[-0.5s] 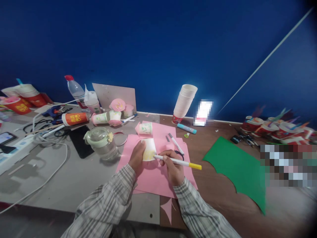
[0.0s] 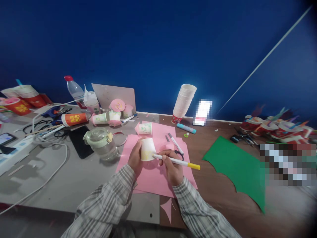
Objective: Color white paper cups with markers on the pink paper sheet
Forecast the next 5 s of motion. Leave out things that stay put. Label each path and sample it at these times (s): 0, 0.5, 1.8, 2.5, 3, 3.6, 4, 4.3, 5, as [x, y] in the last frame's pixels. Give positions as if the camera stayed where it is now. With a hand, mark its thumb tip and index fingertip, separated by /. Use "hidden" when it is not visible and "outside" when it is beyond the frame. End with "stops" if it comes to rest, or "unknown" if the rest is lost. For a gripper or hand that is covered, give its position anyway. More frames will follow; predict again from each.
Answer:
left hand: [139, 141]/[146, 138] [146, 143]/[149, 140] stops

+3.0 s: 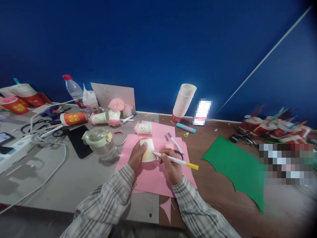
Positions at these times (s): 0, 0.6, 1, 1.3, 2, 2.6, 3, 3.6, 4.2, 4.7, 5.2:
right hand: [163, 154]/[160, 154] [163, 154]/[160, 155] [164, 153]/[160, 154] [164, 154]/[161, 155] [163, 156]/[159, 157] [159, 158]/[156, 157] [160, 159]/[157, 159] [159, 160]/[156, 161] [162, 157]/[158, 158] [163, 155]/[159, 156] [162, 158]/[158, 158]

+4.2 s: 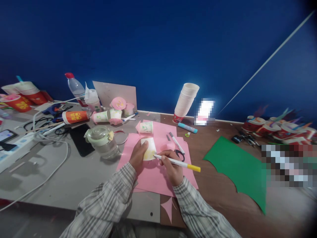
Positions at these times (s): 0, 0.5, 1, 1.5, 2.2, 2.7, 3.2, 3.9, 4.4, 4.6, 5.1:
right hand: [164, 156]/[160, 157] [164, 155]/[161, 156] [163, 157]/[160, 158] [162, 157]/[159, 156] [167, 152]/[163, 151] [164, 155]/[162, 154] stops

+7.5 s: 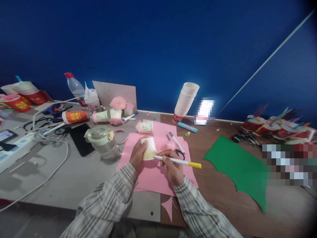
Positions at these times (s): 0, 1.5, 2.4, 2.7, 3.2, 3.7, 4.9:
white marker with yellow cap: [177, 161] [176, 161] [175, 163] [178, 160] [178, 160] [179, 159] [149, 160]
left hand: [147, 142]/[149, 138] [147, 142]/[149, 138] [147, 141]/[149, 138] [147, 141]/[149, 137] [147, 141]/[149, 138] [146, 141]/[147, 137] [139, 138]/[142, 134]

